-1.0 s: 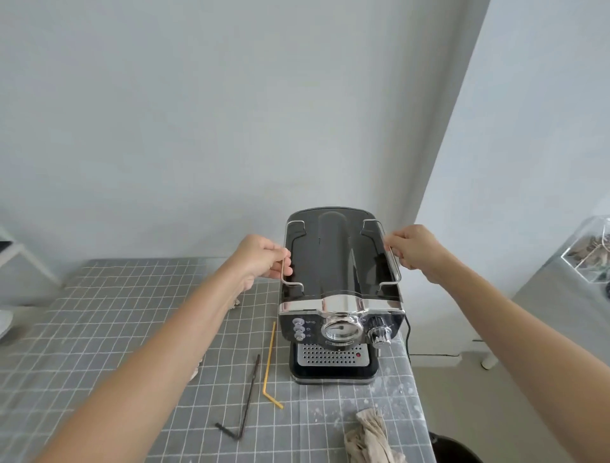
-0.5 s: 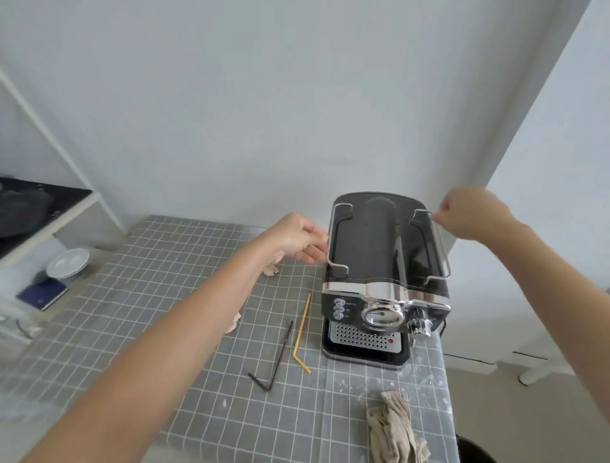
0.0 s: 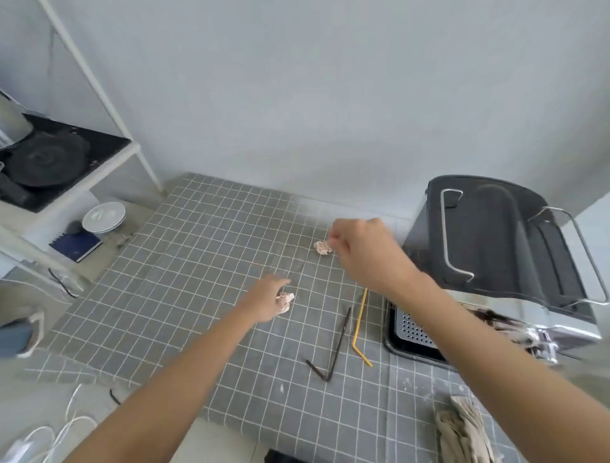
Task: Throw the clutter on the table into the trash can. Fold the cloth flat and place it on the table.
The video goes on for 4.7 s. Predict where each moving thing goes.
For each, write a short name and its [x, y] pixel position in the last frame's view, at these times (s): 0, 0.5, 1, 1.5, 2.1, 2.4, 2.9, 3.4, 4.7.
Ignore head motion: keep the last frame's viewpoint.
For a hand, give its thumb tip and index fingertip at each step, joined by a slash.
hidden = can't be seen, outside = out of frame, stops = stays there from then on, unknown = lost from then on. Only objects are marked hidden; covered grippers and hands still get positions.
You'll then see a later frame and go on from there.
yellow bendy straw: [359, 327] [359, 317] [341, 341] [332, 332] outside outside outside hidden hidden
dark brown bendy straw: [337, 350] [337, 350] [337, 350] [332, 357] outside outside hidden hidden hidden
crumpled paper tissue: [323, 247] [323, 247] [326, 258] [300, 275] [532, 461] outside outside outside hidden
beige cloth: [464, 434] [464, 434] [464, 434] [464, 434] [464, 434] [464, 434] [464, 434] [464, 434] [405, 392]
left hand: [280, 299]/[288, 280] [289, 279]/[299, 273] [320, 256]/[326, 255] [308, 272]/[310, 275] outside outside outside [447, 443]/[453, 439] [386, 343]/[380, 343]
right hand: [337, 237]/[334, 245] [368, 319]/[366, 317] [338, 340]/[342, 348] [341, 349]/[334, 353] outside outside outside [518, 461]/[511, 458] [478, 419]/[481, 439]

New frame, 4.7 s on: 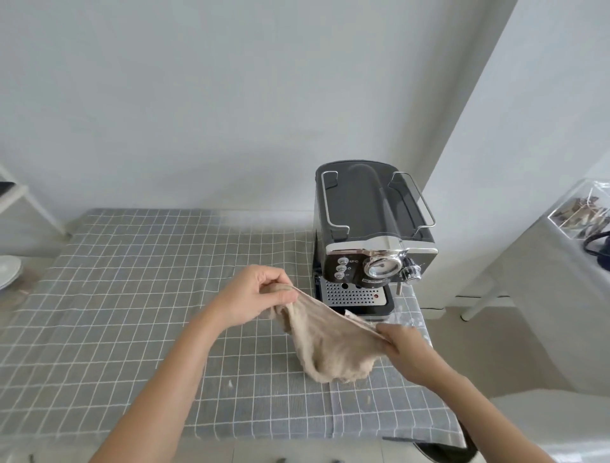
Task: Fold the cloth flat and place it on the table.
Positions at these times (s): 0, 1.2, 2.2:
beige cloth: [329, 339] [318, 366] [279, 367]
left hand: [296, 296]/[292, 298] [261, 348]/[256, 321] [288, 333]/[289, 315]
right hand: [384, 340]/[385, 351] [378, 356]/[382, 354] [311, 378]/[318, 382]

